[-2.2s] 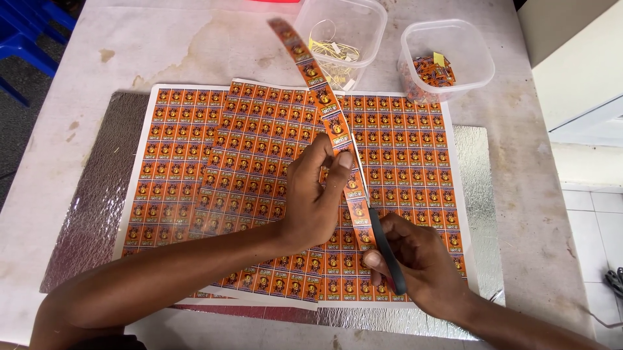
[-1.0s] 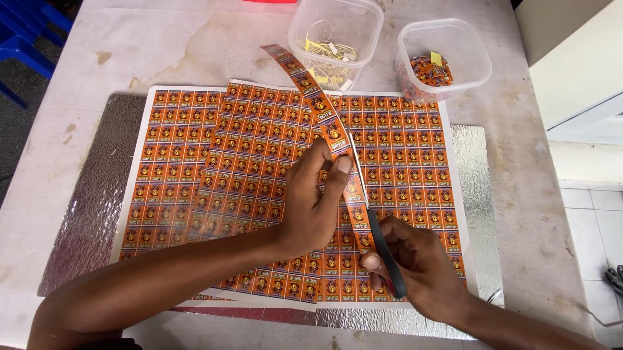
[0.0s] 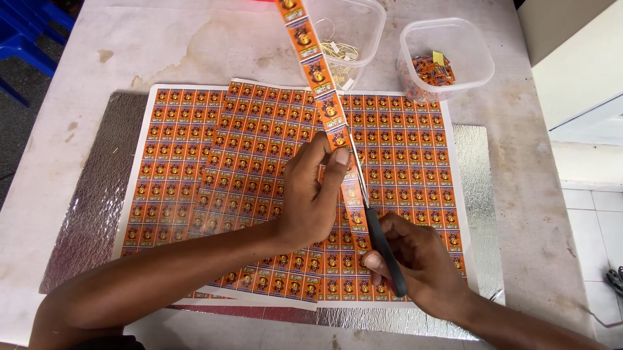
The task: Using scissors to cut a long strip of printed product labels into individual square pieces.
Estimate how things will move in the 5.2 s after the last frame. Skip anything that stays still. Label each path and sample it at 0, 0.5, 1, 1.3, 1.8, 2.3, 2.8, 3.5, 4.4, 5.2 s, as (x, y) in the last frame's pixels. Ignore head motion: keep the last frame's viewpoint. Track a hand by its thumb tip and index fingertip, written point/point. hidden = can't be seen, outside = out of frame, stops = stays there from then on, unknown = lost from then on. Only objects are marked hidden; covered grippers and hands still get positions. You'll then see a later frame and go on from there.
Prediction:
long strip of orange printed labels: (338, 136) (339, 138) (339, 138) (339, 138) (339, 139) (338, 138) (334, 134) (344, 146) (350, 156) (354, 158)
left hand: (342, 155)/(339, 175) (345, 157)/(336, 179) (344, 158)/(338, 177) (344, 157)/(341, 176) (344, 157)/(345, 176) (344, 157)/(341, 176) (334, 144)/(323, 169) (343, 155)/(329, 182) (350, 168)/(339, 190) (351, 169)/(343, 188)
right hand: (363, 256)/(375, 255) (363, 257)/(373, 254) (362, 257)/(372, 254) (363, 257)/(373, 256) (362, 258)/(375, 259) (362, 260)/(376, 257) (360, 257)/(373, 256) (373, 263)/(364, 249) (372, 259)/(380, 259) (371, 263)/(372, 264)

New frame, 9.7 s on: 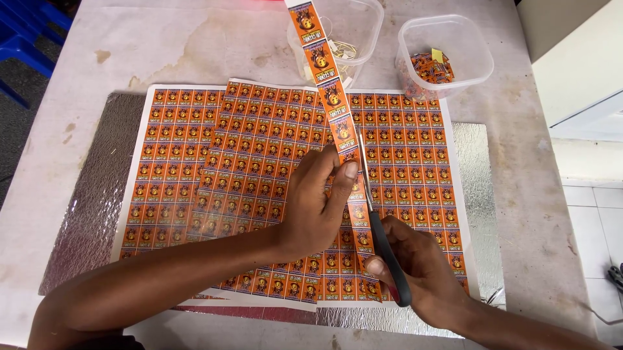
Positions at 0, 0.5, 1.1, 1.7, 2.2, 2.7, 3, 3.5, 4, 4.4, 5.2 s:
long strip of orange printed labels: (350, 158) (349, 159) (347, 159) (345, 161) (352, 179) (356, 177) (356, 176) (355, 175) (355, 176) (355, 176) (351, 171)
left hand: (350, 169)/(342, 187) (348, 168)/(339, 188) (347, 168)/(336, 189) (343, 162)/(326, 184) (354, 177)/(334, 197) (356, 179)/(347, 200) (357, 179)/(352, 196) (355, 177)/(349, 196) (356, 178)/(345, 197) (356, 175)/(340, 195) (350, 171)/(343, 191)
right hand: (365, 259)/(383, 261) (363, 259)/(380, 264) (362, 258)/(378, 264) (361, 257)/(378, 259) (367, 262)/(382, 261) (373, 266)/(361, 255) (372, 265)/(368, 260) (368, 266)/(376, 259) (363, 264)/(377, 262) stops

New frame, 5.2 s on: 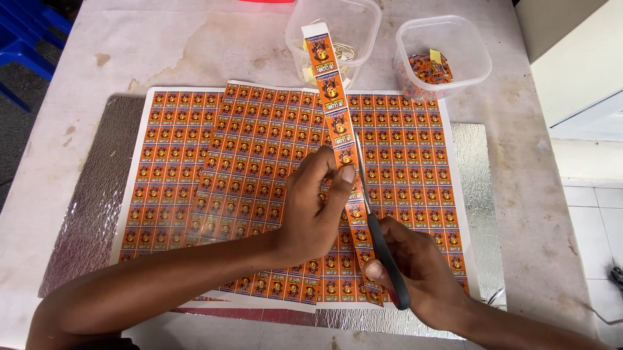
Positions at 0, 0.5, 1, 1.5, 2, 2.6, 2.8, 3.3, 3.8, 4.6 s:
long strip of orange printed labels: (349, 171) (349, 173) (352, 175) (351, 175) (352, 175) (352, 178) (352, 180) (352, 180) (353, 189) (353, 192)

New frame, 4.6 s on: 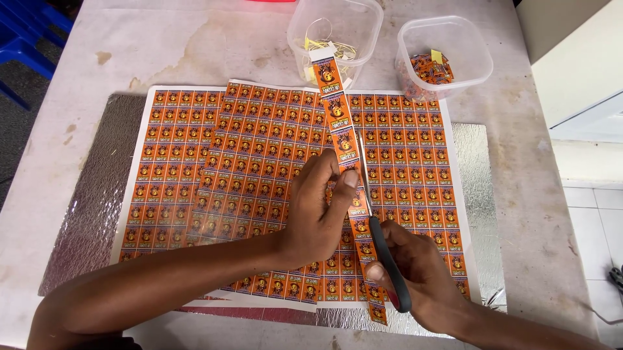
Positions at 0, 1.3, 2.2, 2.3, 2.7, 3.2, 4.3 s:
long strip of orange printed labels: (355, 192) (355, 199) (354, 200) (354, 200) (354, 200) (359, 207) (351, 204)
left hand: (351, 174)/(342, 194) (350, 176)/(353, 193) (349, 176)/(338, 197) (348, 175)/(337, 196) (347, 174)/(345, 194) (352, 181)/(352, 198) (342, 164)/(329, 186)

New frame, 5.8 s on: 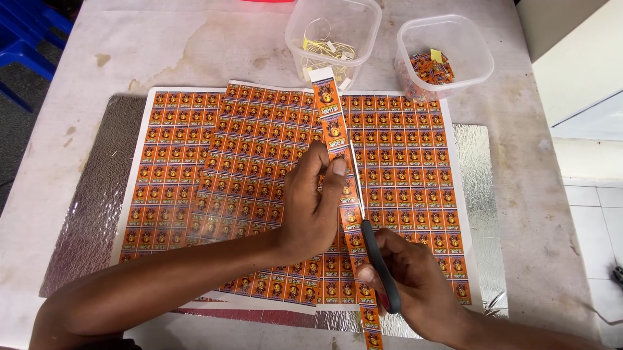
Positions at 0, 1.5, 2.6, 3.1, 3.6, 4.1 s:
long strip of orange printed labels: (350, 210) (356, 221) (359, 231) (358, 231) (356, 231) (360, 238)
left hand: (339, 166)/(331, 185) (346, 175)/(337, 196) (351, 179)/(345, 199) (349, 179)/(342, 199) (348, 177)/(335, 194) (352, 176)/(340, 196)

